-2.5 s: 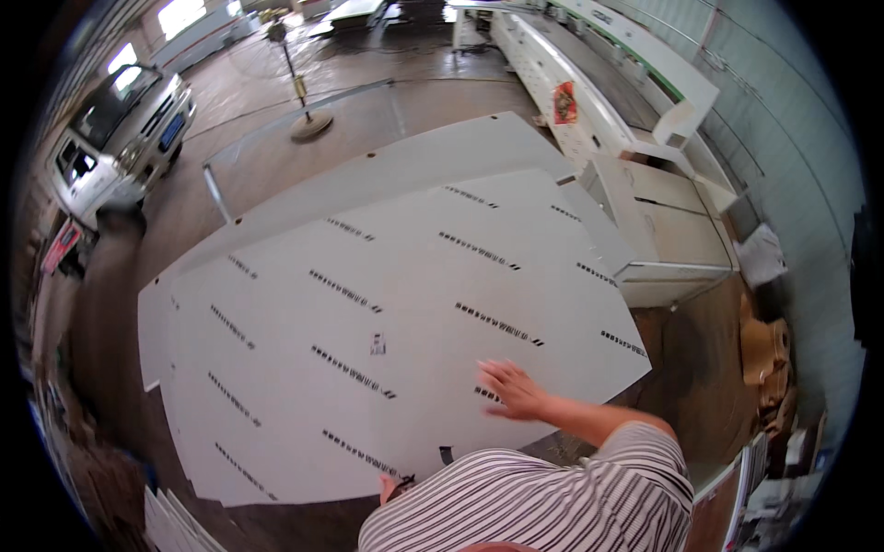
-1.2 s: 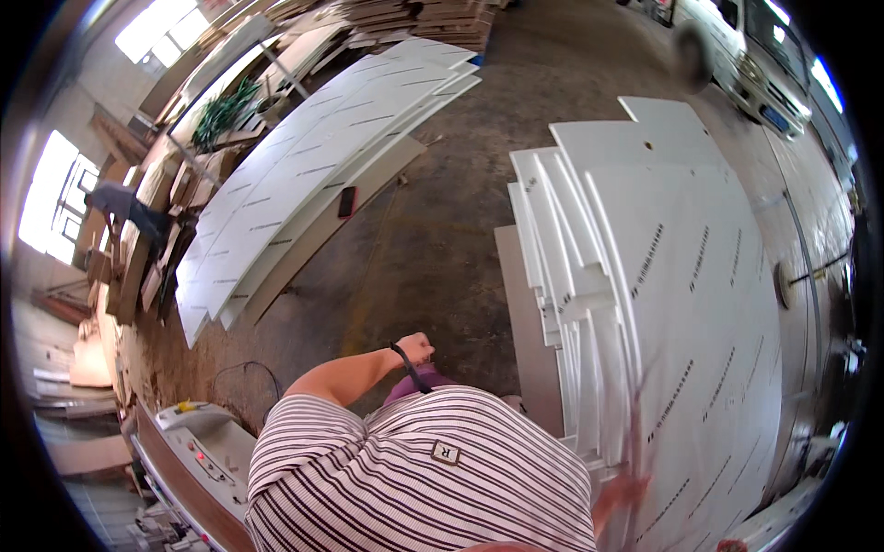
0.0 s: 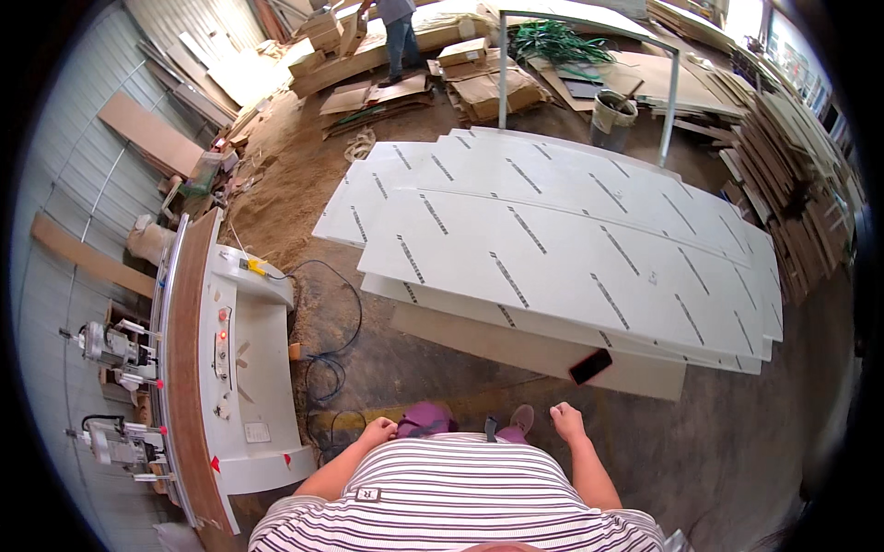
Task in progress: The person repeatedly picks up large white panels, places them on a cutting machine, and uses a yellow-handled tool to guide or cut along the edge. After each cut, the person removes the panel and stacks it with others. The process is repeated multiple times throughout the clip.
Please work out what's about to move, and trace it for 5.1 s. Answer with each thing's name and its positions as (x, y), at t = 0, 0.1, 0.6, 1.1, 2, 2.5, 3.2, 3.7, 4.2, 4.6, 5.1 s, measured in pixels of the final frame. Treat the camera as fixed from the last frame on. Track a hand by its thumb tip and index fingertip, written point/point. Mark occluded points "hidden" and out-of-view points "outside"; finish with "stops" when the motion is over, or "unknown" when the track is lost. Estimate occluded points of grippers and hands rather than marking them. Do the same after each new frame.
long white panel: (566, 269) (566, 269) (566, 269) (553, 264) (575, 226) (558, 222) (452, 342) (400, 360) (350, 334) (267, 285) (220, 281)
left hand: (395, 424)/(393, 425) (387, 406)/(388, 409) (364, 278)/(362, 284) (360, 269)/(367, 278) (400, 197)/(396, 185) (397, 210)/(389, 193) (245, 271)/(218, 272) (174, 400)/(162, 408) (193, 440)/(194, 461) (183, 427)/(191, 448) (170, 407)/(182, 421)
right hand: (552, 409)/(554, 412) (541, 389)/(543, 392) (482, 410)/(487, 419) (514, 343)/(512, 356) (541, 179)/(545, 197) (540, 293)/(541, 305) (571, 307)/(563, 307) (474, 296)/(465, 296) (351, 267)/(346, 269) (290, 247)/(284, 253) (242, 251)/(239, 261)

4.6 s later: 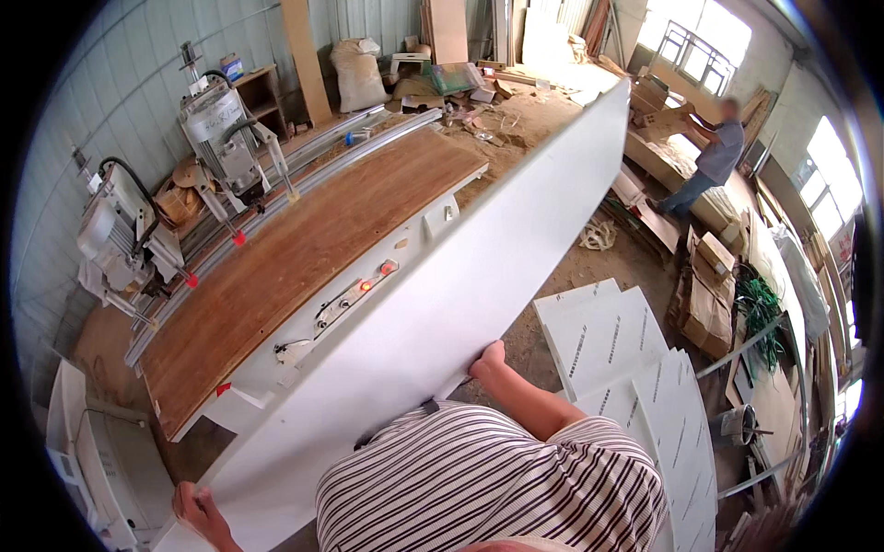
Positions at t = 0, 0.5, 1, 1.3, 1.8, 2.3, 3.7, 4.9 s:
long white panel: (421, 324) (364, 236) (360, 238) (375, 225) (398, 226) (391, 225) (338, 269) (408, 178)
yellow-handled air blow gun: hidden hidden hidden hidden hidden (460, 287) (310, 483) (298, 334)
left hand: (203, 482)/(196, 491) (180, 347)/(185, 367) (219, 310)/(214, 326) (261, 270)/(257, 268) (372, 331)/(355, 294) (371, 326)/(360, 287) (322, 468)/(326, 473) (307, 333)/(300, 335)
right hand: (493, 335)/(478, 328) (438, 270)/(420, 270) (441, 257)/(429, 263) (466, 226)/(453, 235) (472, 273)/(475, 274) (462, 255)/(462, 261) (394, 280)/(387, 296) (465, 191)/(460, 207)

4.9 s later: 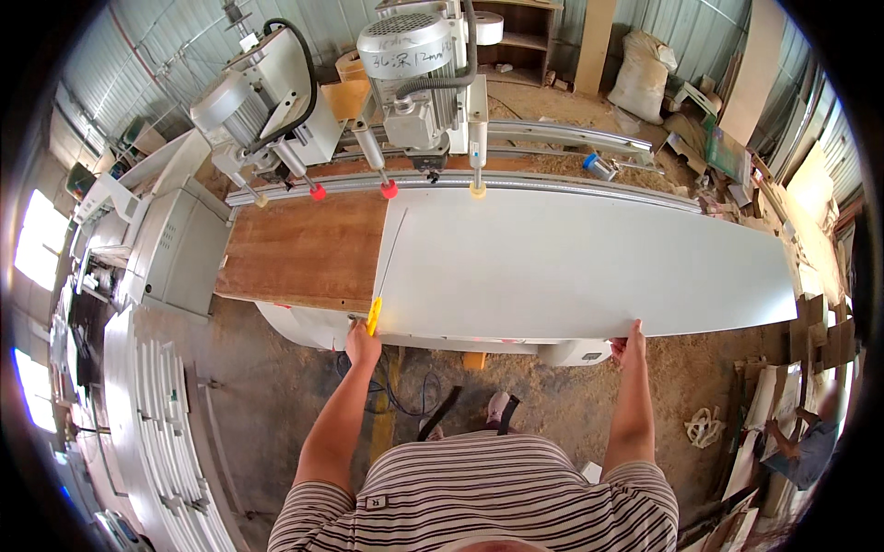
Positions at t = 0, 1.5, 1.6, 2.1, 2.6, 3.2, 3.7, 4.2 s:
long white panel: (601, 265) (598, 265) (599, 265) (593, 264) (591, 261) (593, 265) (524, 294) (461, 270)
yellow-handled air blow gun: (373, 316) (345, 374) (348, 374) (327, 401) (341, 345) (356, 317) (263, 350) (280, 327)
left hand: (376, 329)/(368, 326) (350, 383)/(355, 404) (352, 383)/(356, 404) (322, 405)/(334, 424) (362, 350)/(360, 354) (376, 321)/(376, 325) (279, 347)/(282, 352) (296, 320)/(298, 323)
right hand: (641, 318)/(622, 327) (537, 312)/(519, 323) (537, 312)/(520, 323) (559, 317)/(546, 330) (604, 314)/(590, 322) (656, 329)/(649, 331) (557, 353)/(552, 352) (502, 328)/(489, 330)

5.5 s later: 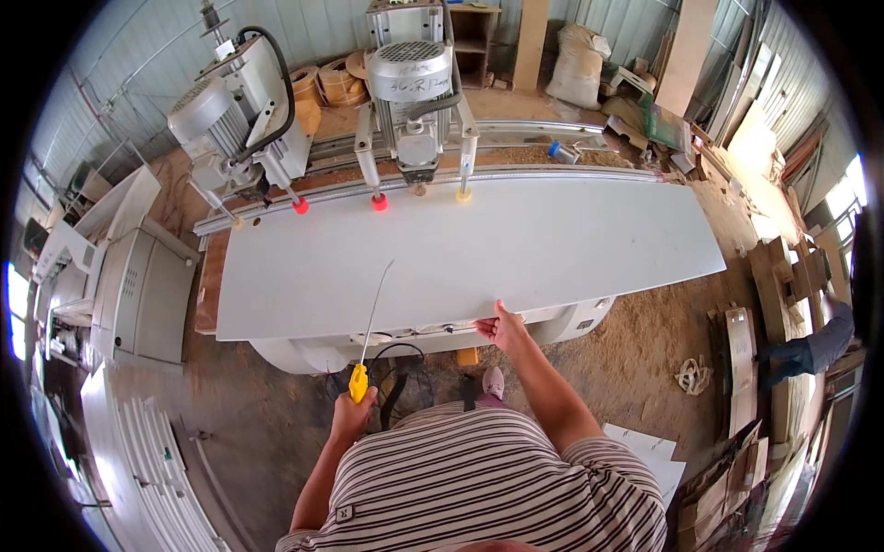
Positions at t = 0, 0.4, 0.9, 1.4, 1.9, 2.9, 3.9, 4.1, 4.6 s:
long white panel: (463, 255) (467, 255) (481, 257) (476, 258) (443, 258) (379, 262) (407, 262) (413, 262) (418, 264)
yellow-handled air blow gun: (358, 381) (363, 390) (365, 342) (370, 342) (288, 350) (280, 337) (324, 340) (328, 337) (345, 341)
left hand: (372, 390)/(371, 404) (381, 392)/(379, 400) (380, 335)/(384, 341) (387, 332)/(384, 334) (306, 339)/(310, 342) (298, 325)/(297, 328) (341, 331)/(339, 333) (345, 328)/(342, 330) (365, 330)/(359, 333)
right hand: (497, 301)/(484, 312) (566, 288)/(553, 297) (635, 282)/(627, 287) (640, 285)/(628, 290) (578, 295)/(566, 302) (474, 304)/(461, 309) (554, 296)/(542, 304) (602, 289)/(590, 293) (648, 281)/(636, 288)

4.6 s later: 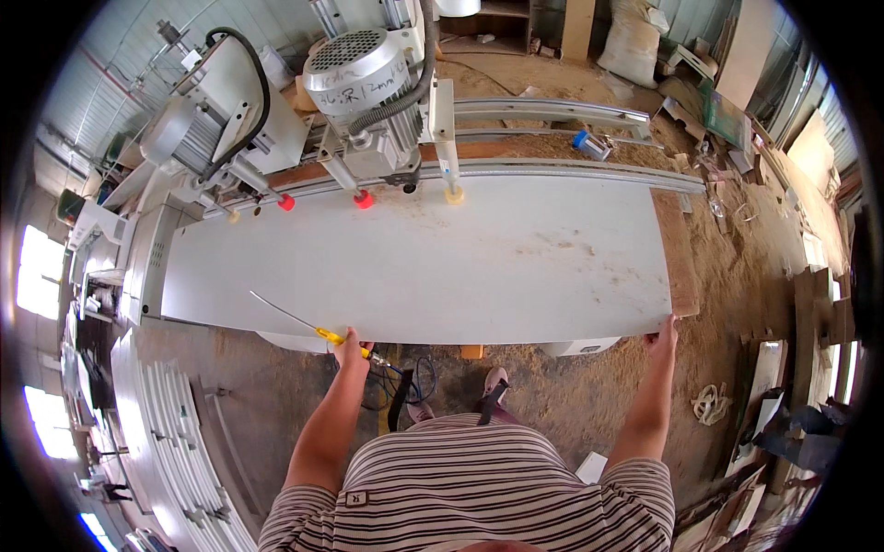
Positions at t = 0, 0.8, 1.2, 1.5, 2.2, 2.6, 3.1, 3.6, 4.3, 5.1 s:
long white panel: (407, 265) (364, 273) (331, 263) (306, 262) (289, 259) (285, 265) (285, 270) (279, 268) (291, 268) (316, 277)
yellow-handled air blow gun: (330, 335) (290, 332) (240, 327) (223, 324) (261, 345) (298, 407) (282, 426) (176, 390) (273, 423) (511, 392)
left hand: (350, 327)/(346, 327) (315, 327)/(314, 331) (258, 316)/(263, 318) (237, 315)/(246, 315) (274, 350)/(275, 353) (320, 413)/(319, 415) (303, 428)/(305, 435) (193, 381)/(203, 391) (289, 424)/(290, 419) (423, 387)/(433, 357)
right hand: (674, 313)/(660, 317) (634, 328)/(630, 324) (565, 324)/(547, 327) (517, 325)/(502, 324) (496, 319)/(482, 322) (491, 313)/(476, 318) (485, 308)/(483, 312) (488, 303)/(488, 305) (489, 315)/(487, 319) (532, 395)/(532, 390)

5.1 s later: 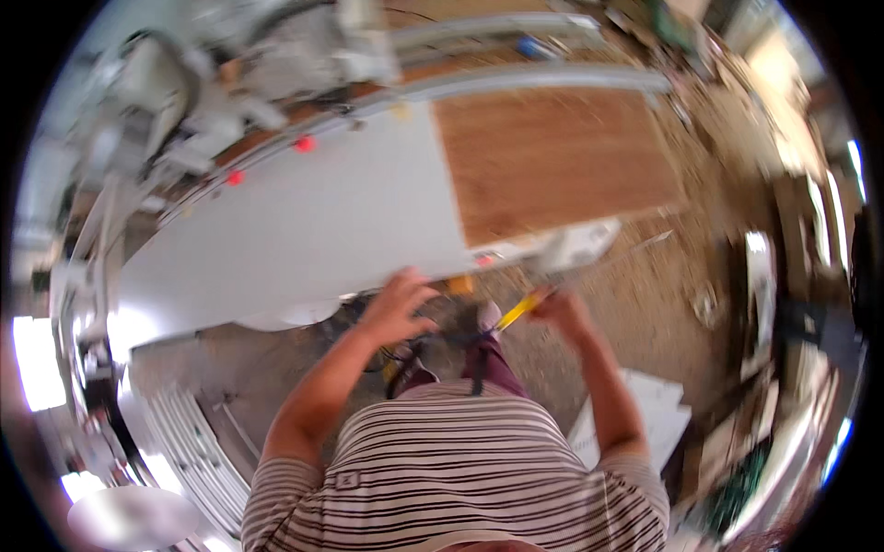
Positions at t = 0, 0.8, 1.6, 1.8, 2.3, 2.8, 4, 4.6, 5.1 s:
long white panel: (290, 235) (322, 207) (258, 250) (248, 249) (272, 265) (309, 294) (312, 333) (322, 469) (327, 498)
yellow-handled air blow gun: (522, 308) (567, 276) (568, 281) (568, 281) hidden hidden hidden hidden hidden
left hand: (429, 323)/(433, 288) (402, 283)/(399, 257) (267, 295)/(270, 300) (261, 294)/(264, 298) (329, 307)/(329, 302) (290, 354)/(299, 341) (332, 405)/(335, 384) (362, 504)/(360, 484) (386, 532)/(383, 514)
right hand: (543, 308)/(542, 303) (581, 268)/(575, 272) (488, 256)/(481, 259) (479, 246)/(479, 243) (560, 247)/(557, 243) (566, 209)/(575, 191) (424, 176)/(454, 178) (316, 369)/(340, 345) (251, 483)/(255, 463)

